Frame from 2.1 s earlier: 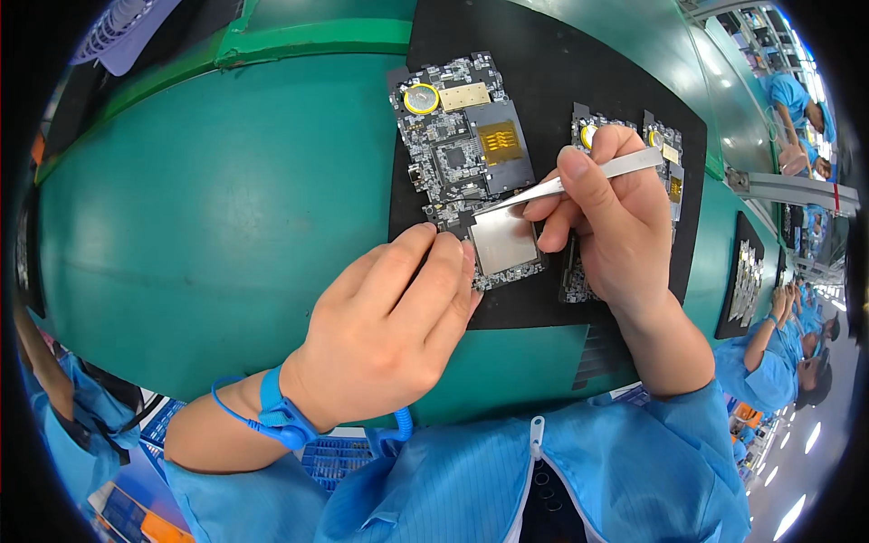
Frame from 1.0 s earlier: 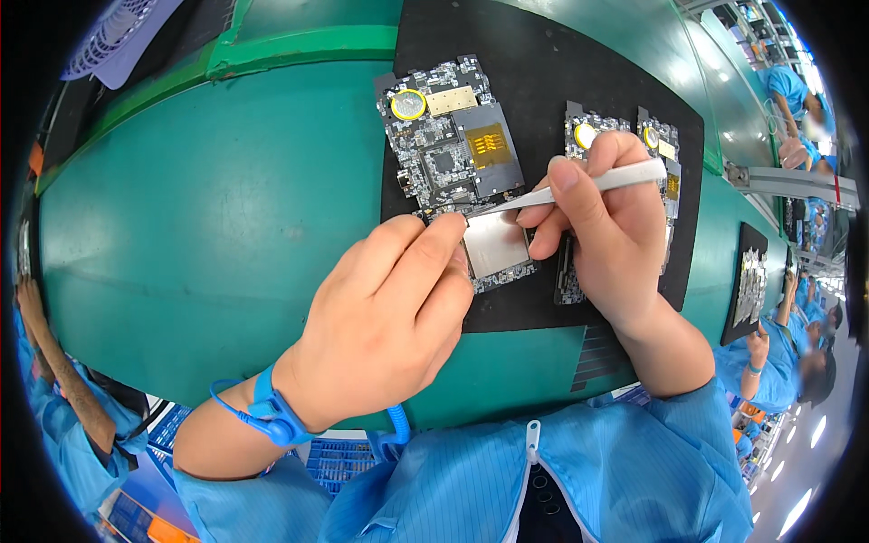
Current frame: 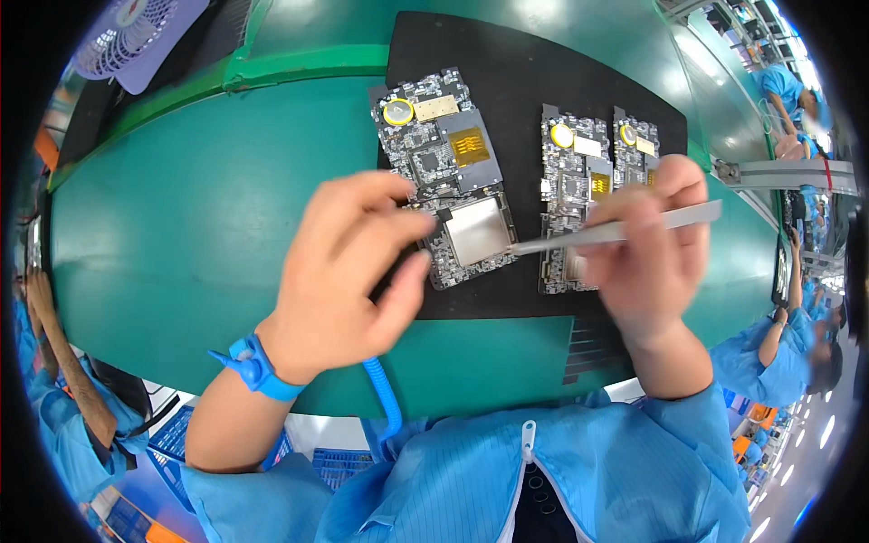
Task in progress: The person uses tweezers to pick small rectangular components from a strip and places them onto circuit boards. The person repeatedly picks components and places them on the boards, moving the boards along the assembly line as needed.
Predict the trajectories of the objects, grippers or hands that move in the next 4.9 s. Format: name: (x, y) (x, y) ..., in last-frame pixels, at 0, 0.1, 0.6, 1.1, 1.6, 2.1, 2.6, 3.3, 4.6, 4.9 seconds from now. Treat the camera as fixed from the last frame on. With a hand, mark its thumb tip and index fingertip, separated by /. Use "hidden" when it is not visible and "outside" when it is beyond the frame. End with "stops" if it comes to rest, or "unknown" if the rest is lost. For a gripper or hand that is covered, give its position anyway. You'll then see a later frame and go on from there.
metal tweezers: (618, 231) (718, 270) (686, 259) (705, 299) (719, 339) (632, 376) (632, 377) (637, 377) (695, 176) (696, 181)
black foam tray with three circuit boards: (530, 174) (530, 174) (530, 174) (689, 230) (739, 269) stops
small black adhesive pad: hidden hidden hidden hidden (594, 386) (594, 386) (594, 386) (602, 387) (672, 157) (674, 162)
left hand: (407, 262)/(421, 224) (356, 216)/(351, 168) (401, 139)/(386, 156) (723, 268)/(707, 242) (538, 402)/(567, 388) (536, 397)/(557, 383) (537, 396)/(554, 383) (534, 397)/(551, 383) (699, 513)/(710, 495) (716, 523)/(724, 506)
right hand: (622, 214)/(637, 182) (729, 234)/(710, 196) (682, 246)/(673, 232) (750, 293)/(751, 292) (761, 317)/(723, 327) (622, 374)/(628, 367) (622, 375)/(629, 369) (643, 370)/(645, 365) (712, 168)/(694, 171) (713, 171)/(695, 174)

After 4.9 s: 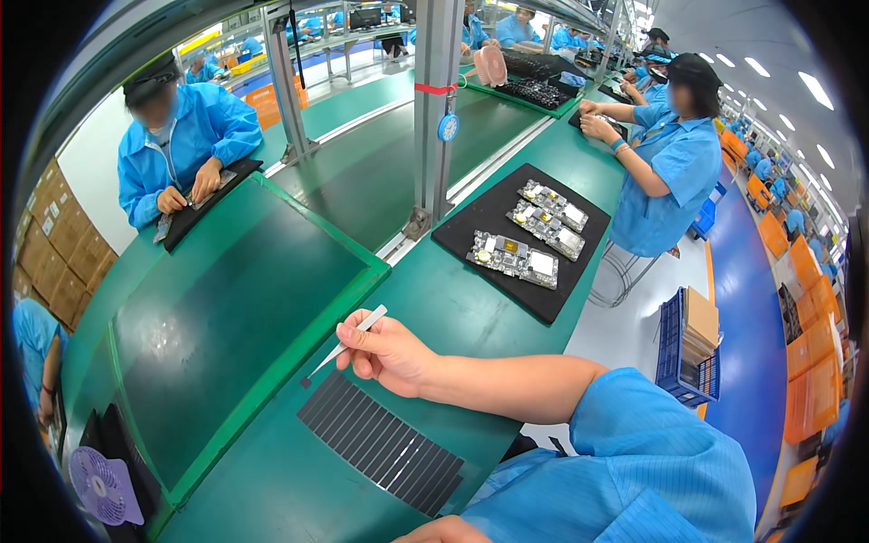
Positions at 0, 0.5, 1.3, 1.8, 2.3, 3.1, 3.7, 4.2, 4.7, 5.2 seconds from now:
metal tweezers: (348, 342) (347, 339) (347, 347) (349, 341) (352, 338) (355, 332) (356, 319) (364, 301) (360, 309) (361, 311)
small black adhesive pad: (306, 383) (301, 374) (303, 387) (308, 379) (309, 375) (314, 367) (308, 352) (314, 325) (311, 336) (312, 339)
left hand: outside (487, 466)/(489, 429) (477, 459)/(473, 426) (433, 436)/(439, 411) (435, 436)/(439, 413) (435, 436)/(441, 413) (431, 434)/(437, 416) (366, 403)/(371, 391) (350, 395)/(355, 384) (339, 392)/(333, 370)
right hand: (344, 323)/(348, 333) (347, 320)/(348, 330) (342, 329)/(346, 339) (346, 321)/(349, 333) (348, 319)/(351, 330) (351, 314)/(358, 322) (355, 299)/(358, 310) (366, 282)/(370, 296) (360, 289)/(364, 302) (360, 293)/(368, 302)

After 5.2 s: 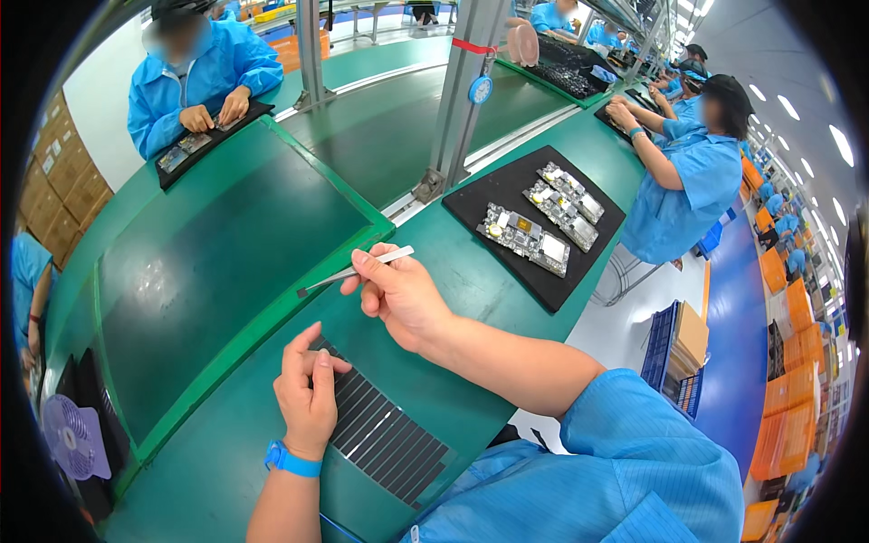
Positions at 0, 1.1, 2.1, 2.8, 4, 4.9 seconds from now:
metal tweezers: (358, 269) (380, 246) (368, 269) (391, 235) (355, 336) (354, 349)
black foam tray with three circuit boards: (212, 141) (212, 141) (212, 141) (227, 200) (296, 399) (296, 399)
small black adhesive pad: (301, 293) (328, 262) (321, 293) (344, 249) (314, 389) (314, 395)
left hand: (323, 354)/(320, 330) (332, 354)/(337, 344) (347, 360)/(351, 350) (207, 275)/(205, 260) (355, 485)/(333, 453) (366, 440)/(344, 409)
right hand: (360, 249)/(368, 260) (382, 229)/(387, 237) (368, 251)/(379, 261) (399, 216)/(406, 231) (345, 323)/(359, 320) (348, 338)/(359, 328)

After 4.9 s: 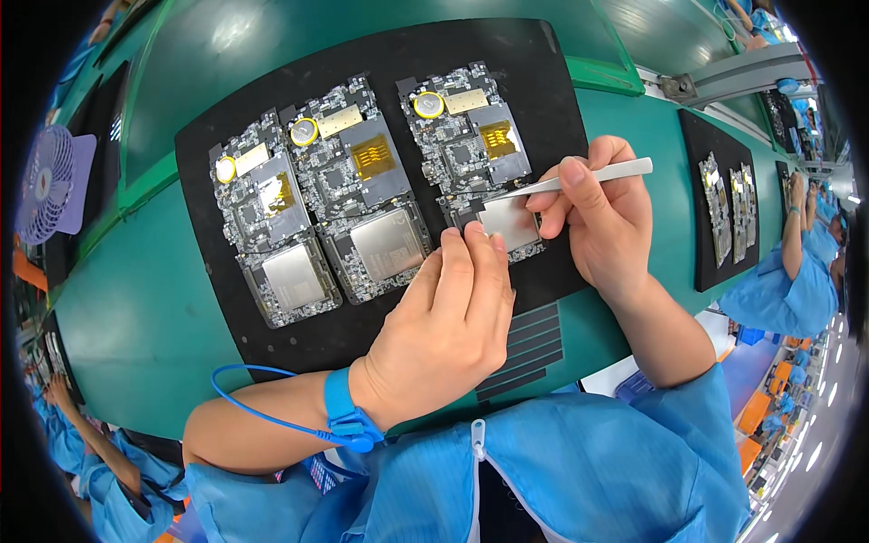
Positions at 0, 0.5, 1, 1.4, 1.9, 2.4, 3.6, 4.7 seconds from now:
metal tweezers: (568, 182) (569, 183) (585, 212) (574, 223) (639, 268) (574, 396) (613, 355) (465, 175)
small black adhesive pad: hidden hidden hidden hidden hidden (490, 399) (525, 379) (373, 226)
left hand: (483, 297)/(491, 245) (481, 295)/(490, 246) (481, 299)/(492, 249) (480, 300)/(489, 244) (472, 366)/(497, 333) (458, 422)/(466, 408) (448, 411)/(459, 396) (380, 295)/(377, 271)
right hand: (577, 165)/(588, 163) (576, 166)/(587, 163) (566, 200)/(597, 195) (546, 220)/(581, 210) (643, 265)/(661, 249) (563, 398)/(585, 385) (633, 333)/(642, 316) (456, 153)/(483, 143)

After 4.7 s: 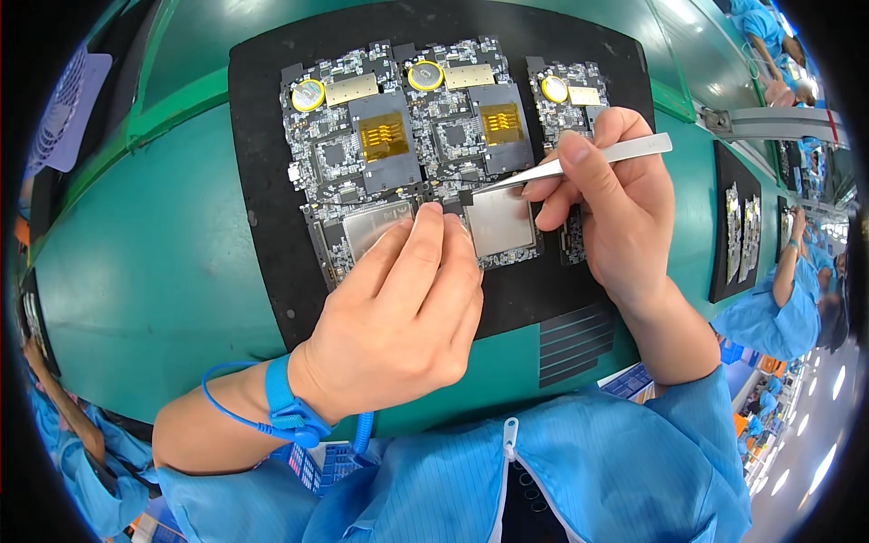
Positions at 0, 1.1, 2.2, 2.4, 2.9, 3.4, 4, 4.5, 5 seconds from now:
metal tweezers: (573, 164) (580, 166) (560, 243) (523, 271) (676, 322) (635, 356) (637, 352) (665, 354) (499, 178)
small black adhesive pad: hidden hidden hidden hidden hidden (571, 355) (574, 355) (608, 361) (361, 221)
left hand: (449, 275)/(455, 248) (454, 273)/(459, 246) (453, 289)/(449, 253) (447, 288)/(446, 256) (429, 272)/(448, 242) (523, 392)/(551, 366) (520, 391)/(549, 365) (539, 394)/(565, 368) (326, 290)/(342, 261)
right hand: (575, 142)/(590, 138) (576, 148)/(594, 143) (514, 236)/(549, 234) (490, 254)/(523, 270) (678, 320)/(696, 309) (630, 352)/(647, 347) (633, 351)/(648, 342) (682, 345)/(689, 340) (489, 155)/(522, 152)

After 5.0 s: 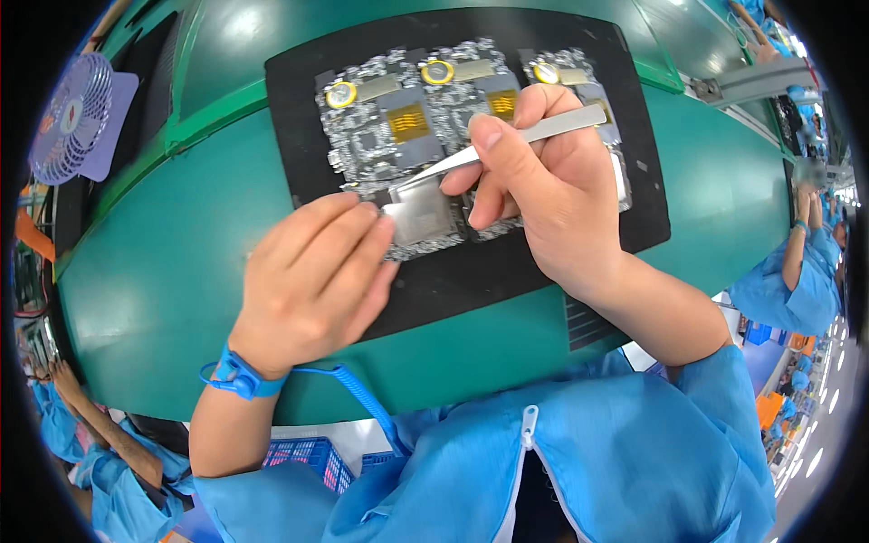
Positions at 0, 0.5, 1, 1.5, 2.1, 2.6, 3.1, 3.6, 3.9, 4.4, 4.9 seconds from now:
metal tweezers: (505, 145) (487, 157) (488, 155) (491, 165) (480, 192) (483, 214) (486, 201) (525, 198) (725, 184) (677, 175) hidden
black foam tray with three circuit boards: (475, 163) (475, 163) (475, 163) (475, 163) (475, 163) (475, 163) (475, 163) (475, 163) (475, 163) (498, 150) (692, 200)
left hand: (365, 263)/(379, 231) (372, 271)/(394, 227) (371, 268)/(392, 227) (371, 268)/(394, 226) (370, 269)/(392, 223) (368, 267)/(392, 223) (367, 267)/(391, 224) (387, 284)/(408, 228) (315, 259)/(310, 212) (281, 188)/(266, 219) (689, 200)/(672, 196)
right hand: (494, 126)/(521, 124) (474, 135)/(505, 130) (475, 141)/(504, 128) (474, 152)/(508, 140) (452, 193)/(486, 189) (442, 211)/(477, 226) (450, 200)/(486, 201) (499, 186)/(536, 178) (738, 158)/(721, 135) (662, 175)/(652, 157) (747, 235)/(749, 226)

